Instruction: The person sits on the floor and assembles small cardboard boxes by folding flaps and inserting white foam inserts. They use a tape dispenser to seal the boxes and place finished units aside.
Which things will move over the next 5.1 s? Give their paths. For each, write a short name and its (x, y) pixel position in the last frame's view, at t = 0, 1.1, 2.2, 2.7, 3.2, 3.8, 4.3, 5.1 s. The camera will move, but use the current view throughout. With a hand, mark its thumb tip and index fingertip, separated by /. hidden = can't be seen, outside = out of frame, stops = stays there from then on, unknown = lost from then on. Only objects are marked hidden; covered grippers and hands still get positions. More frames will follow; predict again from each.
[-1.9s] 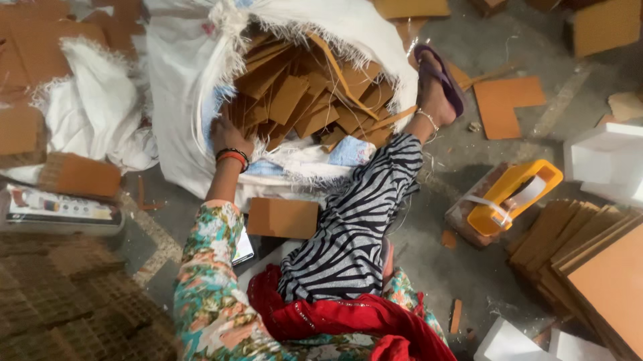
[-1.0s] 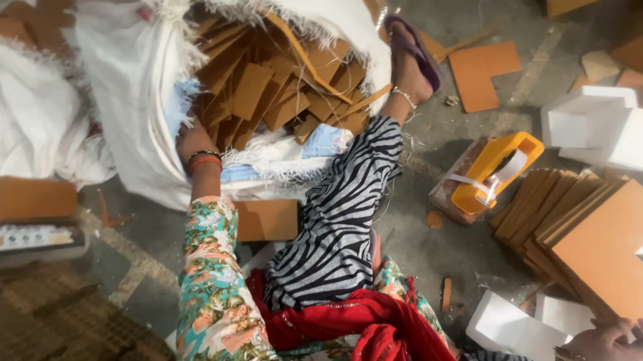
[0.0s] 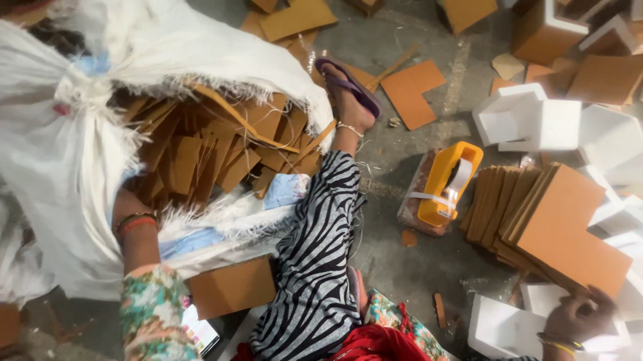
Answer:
thick stack of L-shaped cardboard sheets: hidden hidden (300, 195) (528, 275) (491, 287) (476, 298) (482, 302) (484, 306)
left hand: (141, 197)/(128, 194) (173, 149)/(158, 140) (250, 283)/(231, 235) (435, 315)/(435, 290) (450, 283)/(446, 263) (422, 278)/(429, 258) (426, 279)/(443, 251) (410, 283)/(443, 256)
right hand: (582, 288)/(590, 288) (558, 275)/(560, 277) (572, 299)/(577, 300) (613, 355)/(609, 295) (536, 335)/(533, 311) (581, 357)/(589, 338) (496, 320)/(549, 305) outside

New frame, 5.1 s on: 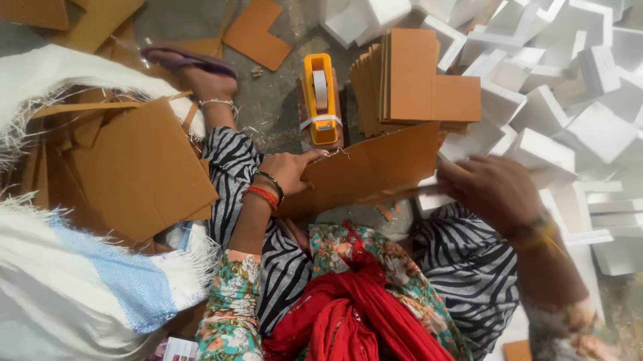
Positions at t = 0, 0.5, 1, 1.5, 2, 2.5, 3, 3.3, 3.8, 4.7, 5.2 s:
thick stack of L-shaped cardboard sheets: (362, 170) (360, 171) (367, 181) (362, 217) (354, 226) (335, 251) (336, 263) (361, 234) (373, 178) (345, 170) (339, 177)
left hand: (310, 188)/(324, 151) (320, 188)/(324, 150) (314, 199)/(335, 170) (319, 214)/(331, 207) (330, 221)/(323, 221) (280, 264)/(279, 258) (276, 284)/(276, 277) (340, 243)/(353, 229) (394, 182)/(412, 161) (359, 175)/(384, 136) (358, 179)/(379, 152)
right hand: (444, 189)/(448, 179) (406, 181)/(411, 181) (412, 184)/(403, 145) (403, 215)/(406, 207) (400, 274)/(389, 255) (435, 285)/(421, 271) (447, 285)/(425, 266) (439, 255)/(425, 242) (428, 183)/(427, 165) (387, 196)/(388, 156) (397, 192)/(389, 168)

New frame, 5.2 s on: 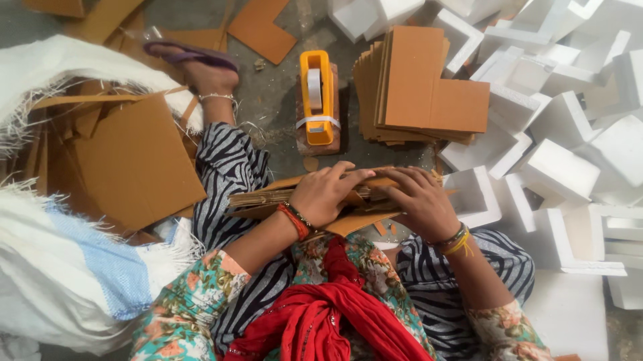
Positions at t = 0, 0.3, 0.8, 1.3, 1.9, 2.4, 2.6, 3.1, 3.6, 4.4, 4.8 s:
thick stack of L-shaped cardboard sheets: (327, 196) (326, 173) (333, 170) (335, 174) (350, 177) (342, 186) (325, 188) (298, 244) (146, 242) (300, 184) (322, 168)
L-shaped brown cardboard sheet: hidden (355, 230) (345, 215) outside outside (551, 158) (549, 168) stops
left hand: (347, 199)/(369, 172) (337, 169)/(358, 143) (355, 174)/(355, 138) (352, 182)/(357, 154) (352, 185)/(359, 155) (341, 180)/(354, 162) (341, 180)/(356, 160) (294, 251)/(302, 250) (134, 250)/(122, 252) (258, 231)/(250, 168) (295, 199)/(294, 177)
right hand: (388, 214)/(380, 189) (383, 240)/(389, 233) (398, 212)/(394, 201) outside outside (517, 162)/(530, 144) (391, 170)/(390, 161) (360, 263)/(340, 235) (507, 207)/(509, 199) (369, 197)/(394, 139) (367, 196)/(381, 150)

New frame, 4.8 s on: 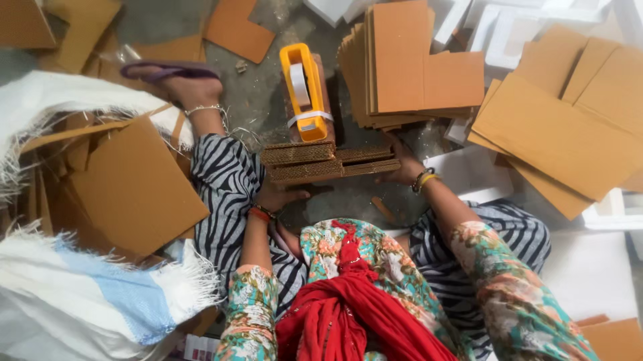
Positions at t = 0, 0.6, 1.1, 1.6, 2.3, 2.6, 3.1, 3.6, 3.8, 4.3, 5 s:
thick stack of L-shaped cardboard sheets: (330, 163) (325, 191) (300, 236) (337, 206) (332, 190) (332, 189) (327, 181) stops
L-shaped brown cardboard sheet: (563, 130) (563, 130) (563, 130) (563, 130) (563, 130) (563, 130) (563, 130) (601, 112) (605, 124) (602, 124) (451, 193)
left hand: (307, 197)/(303, 176) (300, 195)/(288, 179) (278, 178)/(283, 162) (283, 197)/(280, 195) (281, 171)/(279, 165) (285, 169)/(274, 157) (353, 244)/(352, 218) (343, 291)/(352, 279) (331, 251)/(332, 229) (376, 221)/(375, 209) (318, 185)/(333, 160)
right hand: (377, 185)/(386, 137) (410, 191)/(382, 162) (372, 189)/(352, 198) (371, 181)/(362, 187) (363, 178)/(364, 192) (352, 206)/(354, 211) (500, 156)/(542, 113) (509, 161)/(534, 96) (522, 154)/(559, 91) (505, 168)/(530, 108) (448, 187)/(438, 138)

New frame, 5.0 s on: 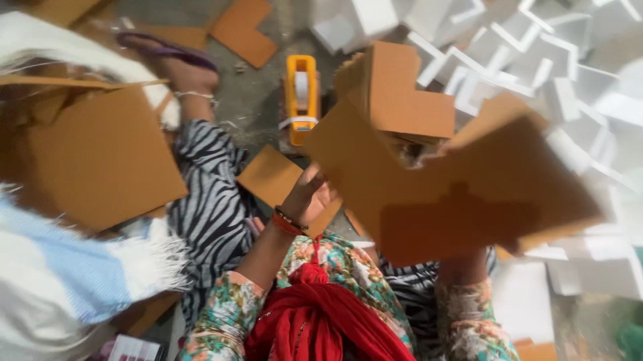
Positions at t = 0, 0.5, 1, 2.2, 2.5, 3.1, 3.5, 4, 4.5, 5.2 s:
L-shaped brown cardboard sheet: (447, 196) (316, 158) (302, 196) (303, 186) (312, 187) (312, 187) hidden hidden hidden hidden
L-shaped brown cardboard sheet: hidden (506, 199) (506, 199) (506, 199) (506, 199) (552, 173) (332, 189) (307, 189) (305, 184) (312, 179)
pair of L-shaped cardboard sheets: hidden (482, 129) (482, 129) (482, 129) (482, 129) (482, 129) (482, 129) (482, 129) (482, 129) (512, 149)
left hand: (316, 177)/(332, 157) (238, 168)/(227, 151) (242, 171)/(242, 162) (255, 177)/(246, 175) (253, 174)/(245, 167) (276, 161)/(271, 152) (269, 176)/(268, 154) (255, 165)/(252, 150) (258, 159)/(251, 150) (267, 158)/(263, 150)
right hand: (437, 195)/(430, 153) (350, 176)/(349, 165) (333, 206)/(338, 214) (339, 201)/(342, 209) (339, 201)/(348, 206) (483, 186)/(530, 147) (367, 190)/(365, 186) (343, 194)/(347, 199) (356, 188)/(364, 178) (489, 185)/(496, 143)

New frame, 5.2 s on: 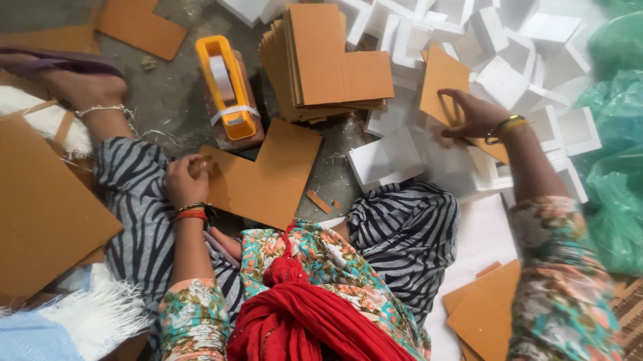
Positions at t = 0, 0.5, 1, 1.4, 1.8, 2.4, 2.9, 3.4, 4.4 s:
pair of L-shaped cardboard sheets: (454, 100) (521, 68) (474, 94) (322, 120) (239, 176) (255, 177) (275, 211) (265, 185) (261, 184)
white foam corner insert: (387, 160) (387, 160) (387, 160) (387, 160) (387, 160) (387, 160) (387, 160) (387, 160) (321, 172)
left hand: (205, 165)/(197, 159) (205, 162)/(199, 156) (206, 160)/(201, 155) (269, 192)/(263, 163) (220, 198)/(214, 179) (227, 201)/(218, 186) (254, 196)/(267, 190) (204, 186)/(191, 172) (223, 191)/(188, 170)
right hand: (440, 138)/(438, 92) (555, 110)/(538, 89) (474, 134)/(481, 104) (347, 165)/(341, 155) (309, 177)/(312, 141) (311, 186)/(309, 158) (320, 174)/(312, 177) (303, 150)/(309, 162) (337, 157)/(334, 144)

